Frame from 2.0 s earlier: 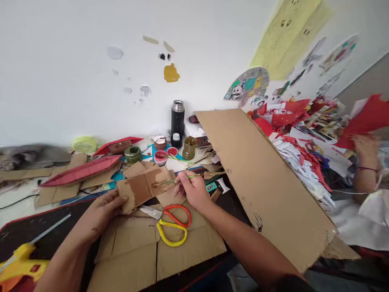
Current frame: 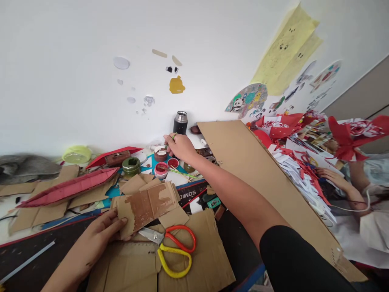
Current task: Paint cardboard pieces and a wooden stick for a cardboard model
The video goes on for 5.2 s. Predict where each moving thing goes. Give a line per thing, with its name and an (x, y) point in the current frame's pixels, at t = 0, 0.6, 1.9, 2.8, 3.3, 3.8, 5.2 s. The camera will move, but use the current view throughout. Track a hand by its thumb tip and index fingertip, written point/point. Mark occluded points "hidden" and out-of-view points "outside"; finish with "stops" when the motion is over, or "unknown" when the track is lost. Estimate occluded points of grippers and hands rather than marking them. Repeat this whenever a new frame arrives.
small cardboard piece painted brown: (146, 208) (147, 207) (143, 201) (142, 206) stops
thin green paintbrush: (170, 140) (172, 138) (187, 166) (181, 191) (181, 194) (182, 195) (191, 179)
right hand: (163, 136)/(167, 147) (167, 131)/(169, 142) (182, 156)/(180, 170) (183, 181)/(179, 193) (183, 182)/(180, 194) (182, 182)/(180, 195) (196, 169)/(190, 181)

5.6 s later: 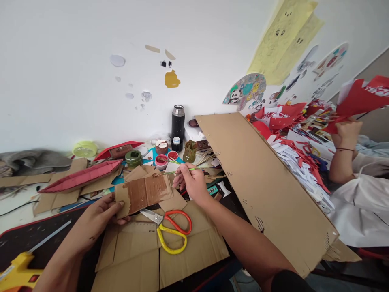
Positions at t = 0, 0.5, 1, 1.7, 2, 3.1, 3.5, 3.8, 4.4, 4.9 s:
thin green paintbrush: (178, 171) (172, 172) (180, 171) (191, 172) (190, 175) (191, 171) (192, 170) (194, 177) (191, 174) (191, 178)
right hand: (181, 162)/(178, 174) (173, 163)/(169, 175) (182, 161)/(178, 172) (194, 162)/(189, 173) (192, 163)/(189, 176) (194, 160)/(189, 172) (195, 159)/(192, 171) (196, 164)/(193, 178) (194, 163)/(190, 175) (195, 165)/(193, 178)

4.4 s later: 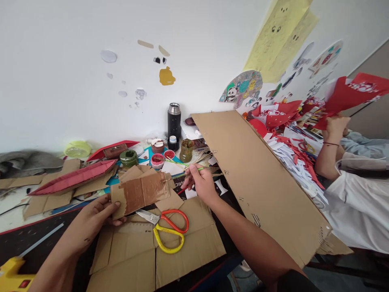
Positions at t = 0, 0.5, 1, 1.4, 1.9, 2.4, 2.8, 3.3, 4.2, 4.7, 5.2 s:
thin green paintbrush: (187, 174) (188, 177) (189, 170) (190, 172) (183, 171) (183, 169) (187, 178) (186, 182) (186, 182) (187, 186) (187, 188)
right hand: (190, 162)/(187, 174) (192, 164)/(190, 177) (193, 159)/(189, 170) (194, 162)/(191, 175) (186, 160)/(184, 172) (185, 158)/(182, 170) (191, 165)/(190, 179) (188, 170)/(186, 183) (189, 171)/(187, 183) (190, 175)/(189, 188) (189, 177)/(187, 190)

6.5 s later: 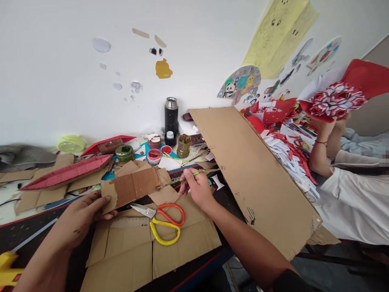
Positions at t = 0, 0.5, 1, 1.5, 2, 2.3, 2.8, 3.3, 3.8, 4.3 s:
thin green paintbrush: (181, 178) (176, 178) (179, 174) (181, 172) (184, 175) (182, 170) (174, 164) (180, 168) (174, 164) (179, 170)
right hand: (185, 167)/(183, 180) (181, 166)/(180, 178) (180, 163)/(179, 176) (184, 162)/(183, 175) (187, 163)/(186, 175) (184, 158)/(183, 170) (176, 154)/(176, 166) (180, 157)/(180, 171) (176, 155)/(174, 168) (179, 161)/(179, 175)

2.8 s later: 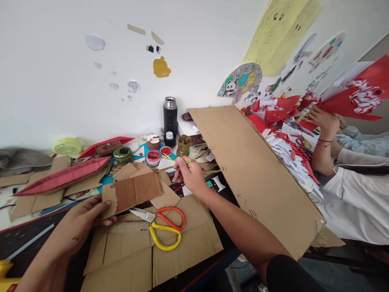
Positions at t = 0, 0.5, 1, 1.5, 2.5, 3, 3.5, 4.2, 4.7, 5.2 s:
thin green paintbrush: (174, 166) (179, 171) (173, 166) (178, 173) (175, 170) (175, 170) (179, 176) (182, 182) (182, 182) (164, 184)
right hand: (176, 156)/(176, 168) (180, 160)/(180, 173) (176, 157)/(174, 170) (178, 163)/(179, 177) (176, 161)/(175, 174) (176, 160)/(174, 174) (180, 162)/(180, 176) (185, 168)/(184, 182) (184, 167)/(184, 181) (166, 172)/(165, 186)

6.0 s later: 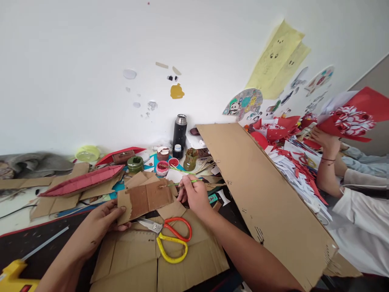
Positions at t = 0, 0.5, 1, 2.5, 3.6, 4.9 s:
thin green paintbrush: (180, 184) (171, 190) (170, 192) (177, 181) (175, 198) (168, 196)
left hand: (133, 204)/(134, 201) (134, 209)/(130, 203) (133, 213)/(131, 202) (134, 206)/(132, 202) (132, 206)/(133, 199) (135, 210)/(136, 199)
right hand: (180, 175)/(178, 188) (175, 178)/(173, 191) (172, 180)/(171, 194) (178, 173)/(177, 185) (177, 186)/(177, 200) (172, 182)/(172, 197)

